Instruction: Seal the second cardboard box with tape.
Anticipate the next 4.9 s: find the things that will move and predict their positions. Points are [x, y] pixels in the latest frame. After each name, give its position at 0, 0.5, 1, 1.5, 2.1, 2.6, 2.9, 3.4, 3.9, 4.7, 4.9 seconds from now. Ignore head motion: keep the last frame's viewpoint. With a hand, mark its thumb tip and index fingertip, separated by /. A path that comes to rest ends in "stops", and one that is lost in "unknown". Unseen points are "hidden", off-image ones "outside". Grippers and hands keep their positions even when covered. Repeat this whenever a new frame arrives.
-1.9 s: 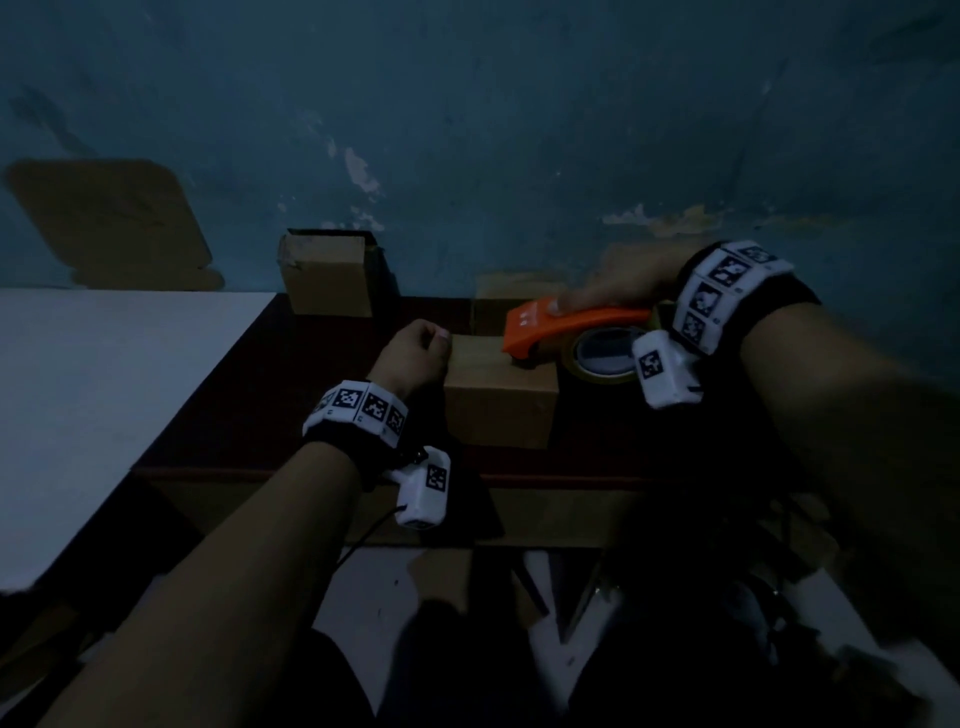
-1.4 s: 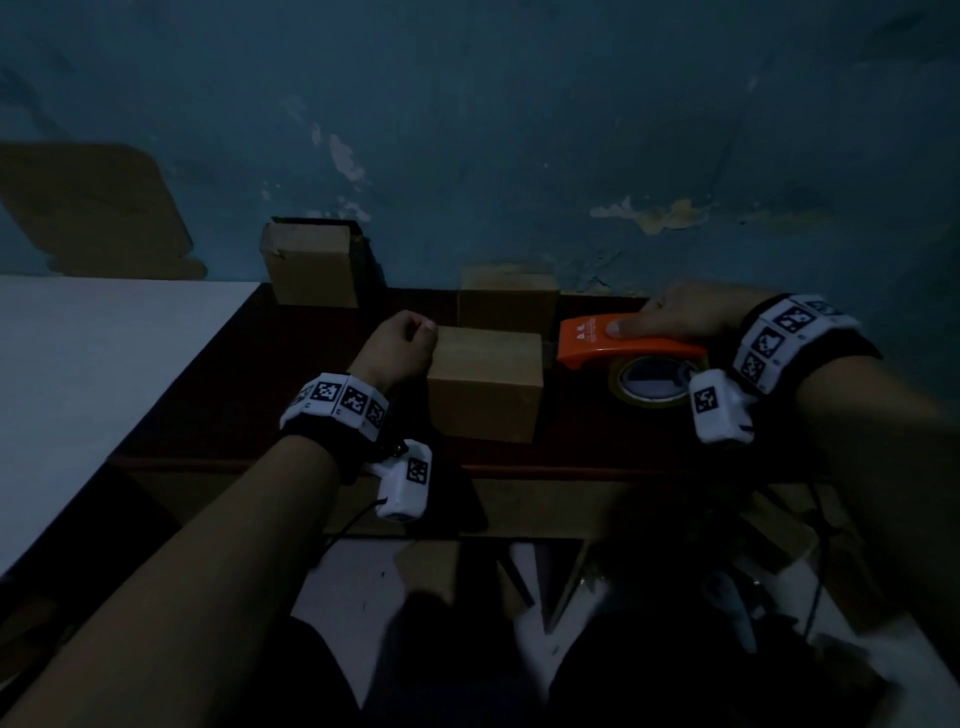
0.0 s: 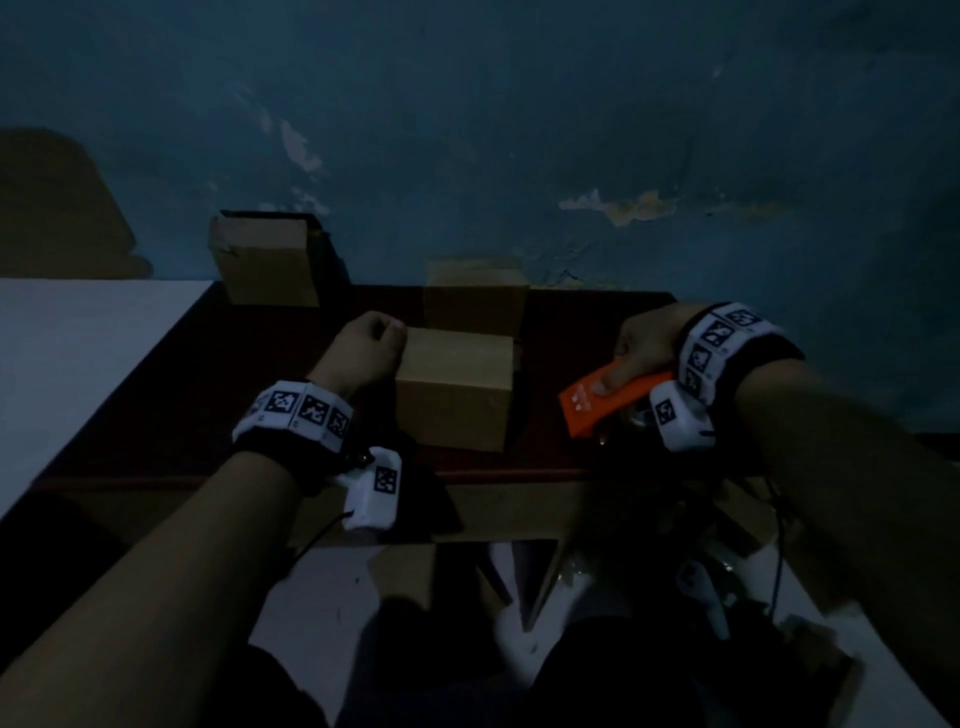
orange tape dispenser with tape roll: [618, 401] [643, 343] [571, 371] [581, 384] [581, 384] [581, 384] [581, 384] [581, 384] [581, 384] [569, 369] [565, 364]
left hand: [402, 315]/[403, 329] [402, 314]/[403, 328] [400, 314]/[405, 329] [400, 316]/[404, 330] [399, 319]/[403, 332] [387, 318]/[413, 327] [414, 321]/[416, 300] [406, 326]/[390, 315] [438, 351]/[424, 327] [421, 342]/[420, 318] [418, 332]/[419, 312]
right hand: [596, 393]/[647, 387] [613, 316]/[660, 334] [558, 376]/[593, 367] [545, 287]/[547, 303] [506, 330]/[497, 316] [515, 353]/[494, 349] [454, 339]/[435, 314] [436, 353]/[437, 318] [462, 352]/[463, 326] [573, 380]/[594, 353] [578, 364]/[593, 346]

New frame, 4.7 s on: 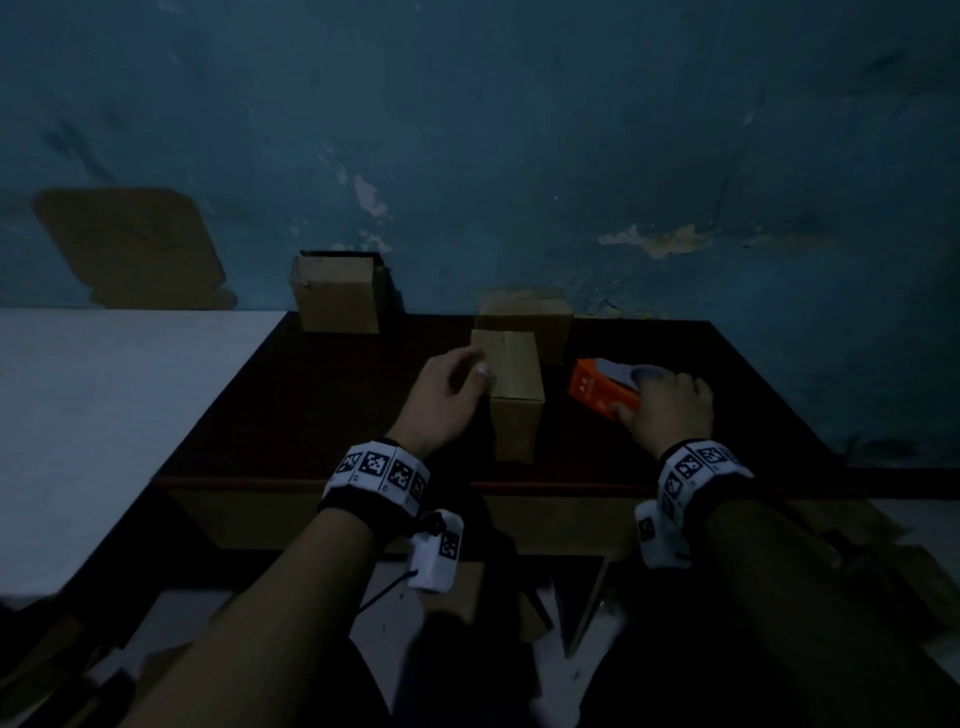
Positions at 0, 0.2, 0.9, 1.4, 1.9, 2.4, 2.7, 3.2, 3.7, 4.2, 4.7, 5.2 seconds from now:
orange tape dispenser with tape roll: [618, 387] [615, 382] [579, 334] [560, 341] [564, 353] [570, 363] [570, 364] [581, 368] [617, 366] [646, 394] [655, 391] [644, 391]
left hand: [483, 364]/[480, 343] [480, 355]/[479, 338] [488, 304]/[513, 314] [490, 326]/[503, 353] [484, 319]/[486, 360] [491, 318]/[484, 350] [491, 317]/[487, 344] [453, 303]/[453, 338] [439, 327]/[446, 358] [443, 363]/[455, 384] [419, 367]/[431, 391] [422, 381]/[433, 407]
right hand: [617, 401]/[636, 377] [622, 386]/[635, 370] [593, 330]/[595, 334] [561, 332]/[570, 342] [556, 342]/[570, 359] [563, 360]/[556, 363] [559, 367]/[557, 363] [572, 385]/[567, 366] [609, 342]/[608, 367] [597, 369]/[613, 397] [632, 359]/[636, 386] [621, 357]/[628, 386]

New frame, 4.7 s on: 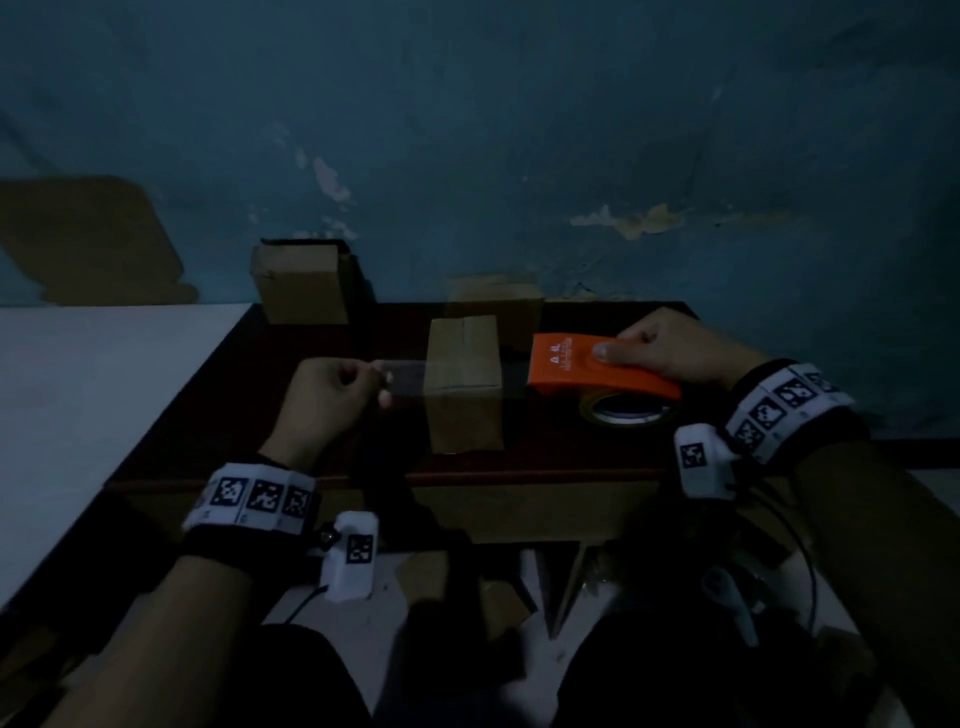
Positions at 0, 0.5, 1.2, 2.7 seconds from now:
left hand: [378, 358]/[392, 383] [382, 372]/[396, 399] [405, 400]/[420, 418] [508, 364]/[486, 368]
right hand: [595, 342]/[602, 370] [585, 341]/[595, 370] [579, 358]/[589, 388] [592, 378]/[586, 391]

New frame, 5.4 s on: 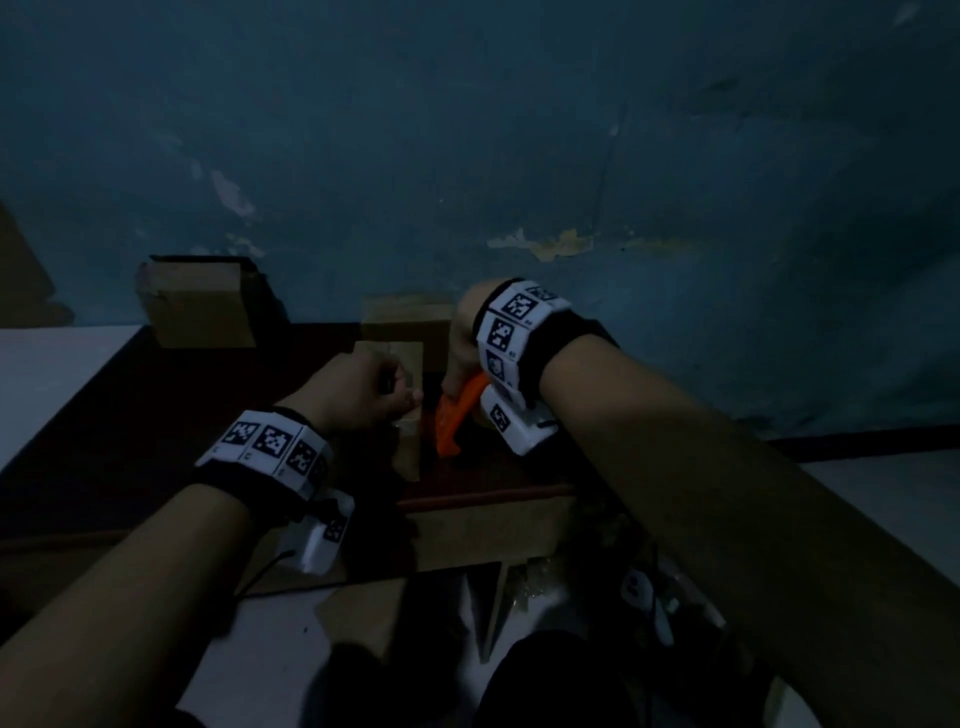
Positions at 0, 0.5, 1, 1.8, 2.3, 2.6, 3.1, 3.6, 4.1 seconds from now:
orange tape dispenser with tape roll: hidden [538, 381] [473, 379] [471, 409] stops
left hand: [419, 394]/[397, 400] [415, 390]/[391, 399] [413, 391]/[394, 399] [345, 331]/[364, 342] [344, 367]/[367, 349] [324, 370]/[350, 355] [326, 370]/[355, 371] [317, 406]/[326, 367] [345, 428]/[355, 400]

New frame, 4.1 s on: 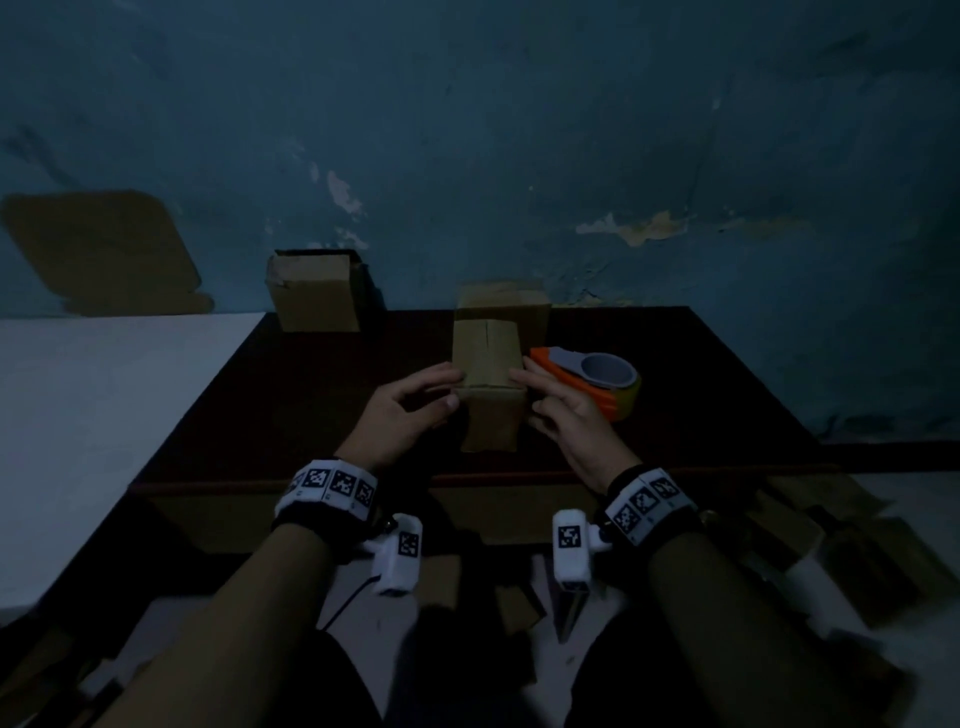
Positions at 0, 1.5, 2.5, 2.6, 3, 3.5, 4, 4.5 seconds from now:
left hand: [455, 400]/[463, 376] [470, 419]/[453, 382] [471, 391]/[457, 386] [472, 393]/[458, 385] [474, 397]/[458, 384] [476, 403]/[459, 387] [469, 390]/[457, 385] [470, 393]/[454, 383]
right hand: [535, 401]/[509, 372] [498, 414]/[501, 380] [495, 380]/[508, 387] [494, 385]/[505, 386] [492, 393]/[505, 387] [500, 393]/[503, 385] [500, 389]/[503, 383] [492, 392]/[504, 383]

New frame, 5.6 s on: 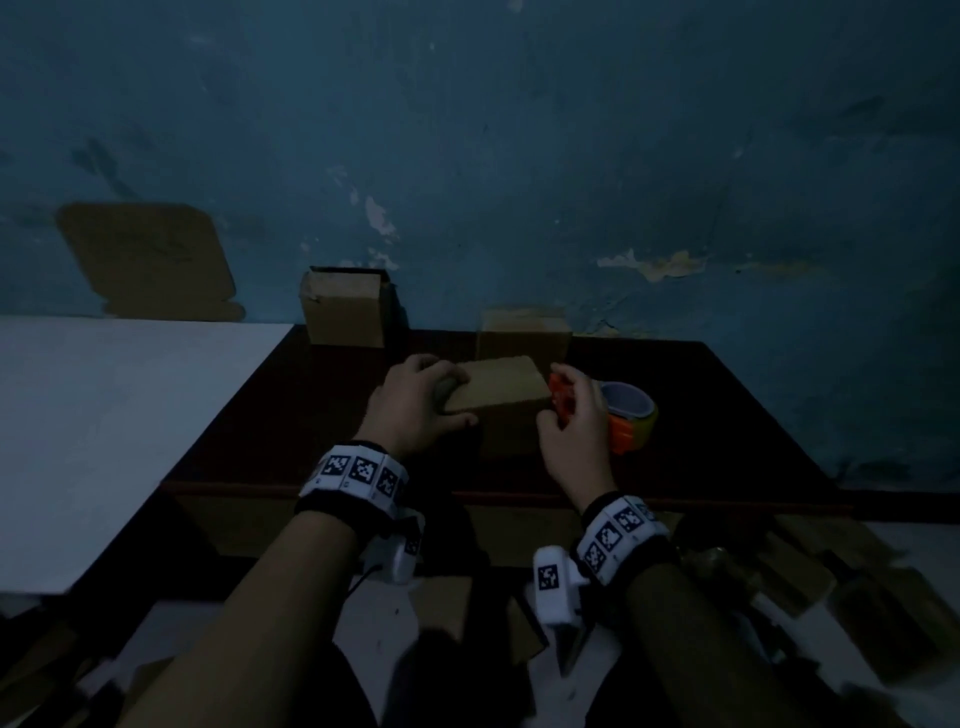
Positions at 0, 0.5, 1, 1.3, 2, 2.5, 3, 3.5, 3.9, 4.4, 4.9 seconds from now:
small closed cardboard box: [495, 402] [497, 392] [519, 397] [527, 397] stops
orange tape dispenser with tape roll: [612, 413] [612, 413] [598, 399] [604, 360] [585, 362] [591, 388] [601, 405] [664, 419] [666, 409] [647, 421] [643, 420]
left hand: [470, 421]/[466, 381] [499, 398]/[481, 367] [501, 389]/[507, 361] [513, 404]/[510, 367] [517, 342]/[532, 358] [517, 348]/[522, 371] [516, 363]/[519, 393] [469, 370]/[474, 393] [469, 366]/[472, 392] [476, 392]/[479, 418] [477, 402]/[477, 432]
right hand: [546, 407]/[546, 371] [558, 387]/[547, 375] [586, 408]/[596, 379] [608, 362]/[616, 341] [578, 356]/[576, 330] [573, 364]/[587, 355] [583, 382]/[602, 409] [641, 393]/[664, 424] [643, 369]/[662, 407] [620, 386]/[661, 417] [616, 384]/[660, 415]

